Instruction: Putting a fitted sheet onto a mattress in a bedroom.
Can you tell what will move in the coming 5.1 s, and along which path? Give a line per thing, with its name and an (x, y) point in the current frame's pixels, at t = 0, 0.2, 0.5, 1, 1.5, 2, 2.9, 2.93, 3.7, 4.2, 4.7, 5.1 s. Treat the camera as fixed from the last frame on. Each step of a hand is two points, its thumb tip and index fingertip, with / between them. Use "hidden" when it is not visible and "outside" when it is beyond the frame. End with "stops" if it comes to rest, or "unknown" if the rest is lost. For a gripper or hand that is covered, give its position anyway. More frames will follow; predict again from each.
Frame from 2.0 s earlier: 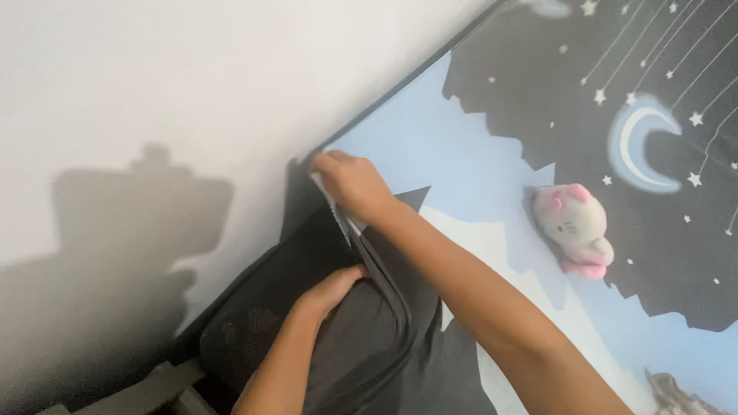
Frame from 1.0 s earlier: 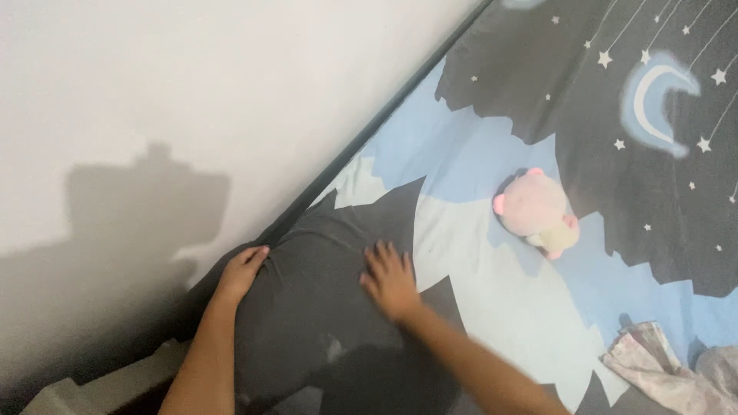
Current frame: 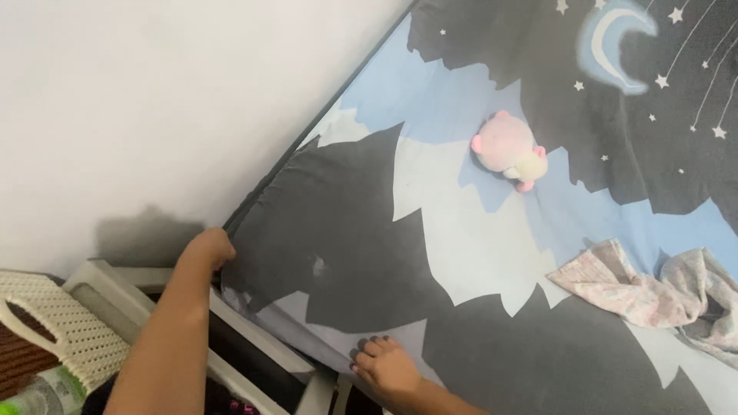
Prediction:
fitted sheet with mountain and moon print: (484, 219) (491, 216) (501, 219) (507, 213) (492, 214) (519, 233) (601, 277) (606, 281) (708, 332) outside outside outside
left hand: (232, 254)/(218, 255) (230, 274)/(221, 275) (221, 275)/(209, 274) (231, 259)/(214, 257) (319, 304)/(314, 245) (340, 289)/(360, 231) (461, 353)/(473, 334) (465, 355)/(477, 336) outside outside outside outside
right hand: (355, 371)/(358, 363) (349, 377)/(357, 374) (342, 387)/(345, 380) (361, 385)/(368, 364) (454, 385)/(456, 371) outside outside outside outside outside outside outside

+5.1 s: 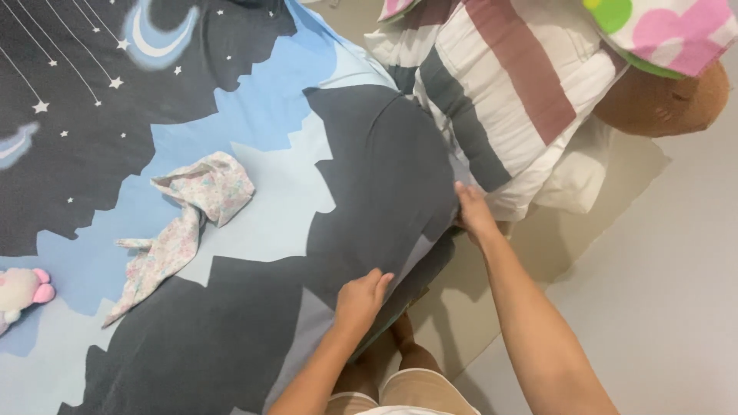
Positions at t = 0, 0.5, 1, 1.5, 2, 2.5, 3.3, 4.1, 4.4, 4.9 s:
fitted sheet with mountain and moon print: (208, 202) (203, 200) (211, 219) (200, 233) (196, 232) (201, 233) (198, 190) (186, 154) (180, 148) (179, 152)
left hand: (389, 274)/(375, 285) (385, 209)/(361, 215) (387, 275)/(374, 282) (410, 270)/(396, 279) (374, 292)/(356, 280) (379, 325)/(361, 322) (391, 156)/(387, 150) (393, 160)/(384, 141) (393, 164)/(383, 142) (389, 152)/(381, 134)
right hand: (458, 181)/(451, 189) (422, 218)/(422, 234) (425, 294)/(425, 309) (460, 225)/(446, 226) (445, 229)/(438, 215) (461, 250)/(456, 238) (411, 171)/(403, 174) (361, 100)/(366, 96) (361, 103)/(366, 100) (371, 128)/(363, 133)

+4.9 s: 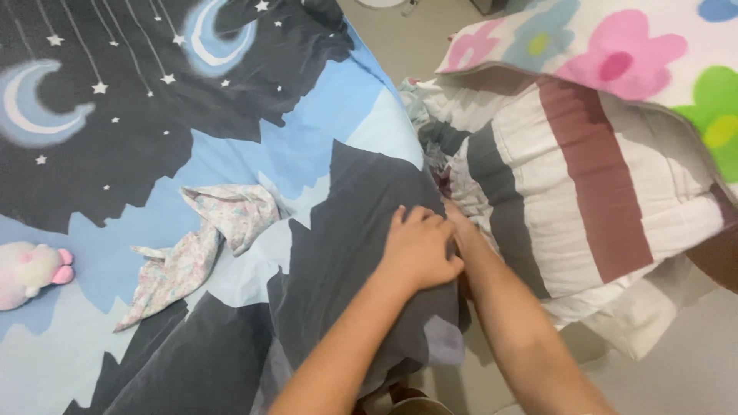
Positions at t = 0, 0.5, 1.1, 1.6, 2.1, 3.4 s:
fitted sheet with mountain and moon print: (219, 207) (225, 225) (217, 239) (216, 247) (214, 254) (197, 280)
left hand: (455, 264)/(448, 234) (444, 251)/(441, 235) (390, 345)/(365, 327) (378, 349)/(374, 345) (378, 355)/(369, 356) (263, 388)/(269, 387)
right hand: (430, 191)/(419, 193) (455, 237)/(434, 232) (489, 269)/(468, 261) (510, 257)/(491, 247) (474, 264)/(493, 263) (490, 267)/(506, 255)

